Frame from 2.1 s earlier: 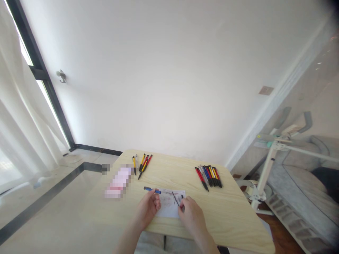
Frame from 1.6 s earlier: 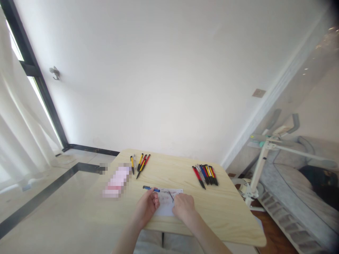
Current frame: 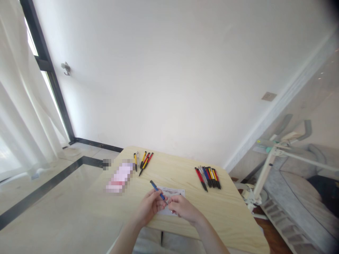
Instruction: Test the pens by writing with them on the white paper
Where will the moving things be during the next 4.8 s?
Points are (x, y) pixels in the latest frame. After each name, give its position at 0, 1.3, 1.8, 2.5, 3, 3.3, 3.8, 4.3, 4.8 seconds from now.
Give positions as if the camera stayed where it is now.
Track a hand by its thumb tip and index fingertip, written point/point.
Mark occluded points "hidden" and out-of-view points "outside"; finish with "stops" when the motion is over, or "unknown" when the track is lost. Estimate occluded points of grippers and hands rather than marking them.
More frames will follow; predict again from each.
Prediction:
left hand: (161, 192)/(163, 194) (157, 189)/(158, 189) stops
right hand: (170, 207)/(169, 210) (181, 198)/(180, 199) (181, 199)/(179, 200) (180, 201)/(178, 201) (178, 200)/(177, 201) (179, 199)/(176, 198) (178, 198)/(175, 198) stops

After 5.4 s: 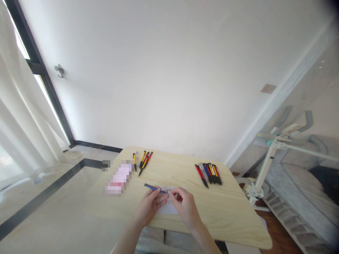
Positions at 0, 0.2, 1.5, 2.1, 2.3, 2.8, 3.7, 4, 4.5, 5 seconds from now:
blue pen: (154, 188) (153, 188) (154, 188) (154, 188) (154, 188) (154, 188) (161, 192) (160, 192) (160, 193) (161, 195)
black pen grip tip: hidden hidden (181, 196) (181, 197) (179, 197) (180, 196) (175, 197) (170, 196) (172, 197) (173, 200)
left hand: (160, 190)/(160, 189) (159, 190)/(158, 188) (159, 189)/(159, 188) (159, 190)/(159, 188) (159, 189)/(159, 188) (159, 190)/(159, 188) (162, 191)/(163, 191) (162, 192)/(164, 193) (163, 192)/(165, 193) (166, 197)/(167, 196)
right hand: (173, 195)/(170, 195) (174, 197)/(172, 192) (184, 198)/(182, 196) (182, 199)/(182, 197) (182, 198)/(181, 197) (183, 198)/(182, 196) (176, 199)/(174, 196) (175, 196)/(172, 200) (175, 199)/(174, 197) (177, 196)/(176, 208)

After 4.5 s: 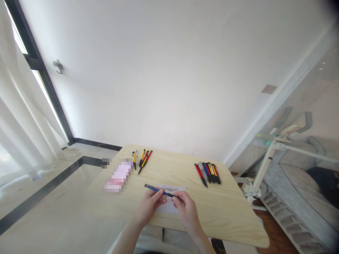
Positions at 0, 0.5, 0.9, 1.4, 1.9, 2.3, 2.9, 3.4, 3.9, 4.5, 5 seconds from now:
black pen grip tip: (172, 195) (172, 198) (173, 197) (171, 199) (172, 199) (173, 200) (173, 201) (177, 204) (173, 202) (173, 204) (177, 202)
left hand: (163, 191)/(164, 192) (165, 195)/(167, 195) (164, 193)/(166, 193) (164, 194)/(167, 194) (164, 192)/(166, 195) (165, 192)/(165, 197) (165, 192)/(162, 208) (165, 191)/(162, 209) (164, 191)/(162, 209) (164, 192)/(161, 210) (166, 190)/(164, 207)
right hand: (175, 197)/(174, 195) (177, 195)/(176, 206) (174, 199)/(174, 195) (176, 199)/(173, 206) (173, 202)/(171, 204) (174, 204)/(172, 205) (180, 202)/(175, 211) (176, 207)/(174, 210) (177, 205)/(174, 213) (176, 209)/(175, 215) (178, 206)/(177, 207)

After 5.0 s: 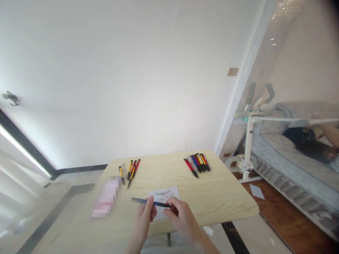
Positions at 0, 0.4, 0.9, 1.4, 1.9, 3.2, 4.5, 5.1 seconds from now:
blue pen: (151, 202) (151, 204) (157, 201) (173, 204) (189, 188) (180, 190) (176, 182) (175, 183)
left hand: (152, 197)/(153, 216) (155, 199)/(154, 216) (163, 205)/(167, 216) (176, 211)/(179, 213) (156, 208)/(154, 197) (155, 209)/(155, 198) unknown
right hand: (165, 210)/(165, 211) (167, 210)/(170, 223) (174, 197)/(168, 194) (176, 200)/(165, 199) (189, 182)/(186, 186) (171, 188)/(175, 193) (169, 184)/(173, 189) (168, 184)/(172, 190)

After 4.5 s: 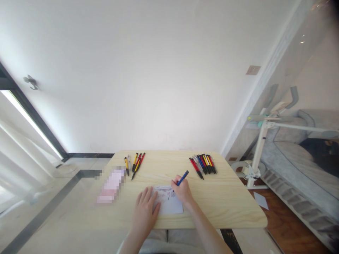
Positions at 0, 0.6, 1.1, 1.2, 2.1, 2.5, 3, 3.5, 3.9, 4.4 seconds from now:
blue pen: (181, 181) (180, 182) (180, 181) (181, 181) (194, 185) (189, 188) (187, 172) (189, 168) (190, 169) (189, 165)
right hand: (173, 182)/(176, 187) (172, 182)/(176, 188) (173, 180)/(177, 187) (173, 179)/(177, 186) (203, 172)/(200, 186) (192, 172)/(187, 179) (186, 170)/(185, 166) (188, 163)/(187, 163) (189, 167)/(187, 165) (186, 174)/(182, 172)

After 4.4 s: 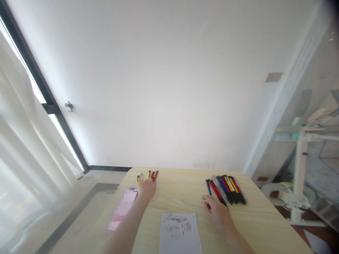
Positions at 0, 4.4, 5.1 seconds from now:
red pen: (155, 178) (168, 248) (168, 251)
right hand: (207, 203)/(202, 199) outside unknown

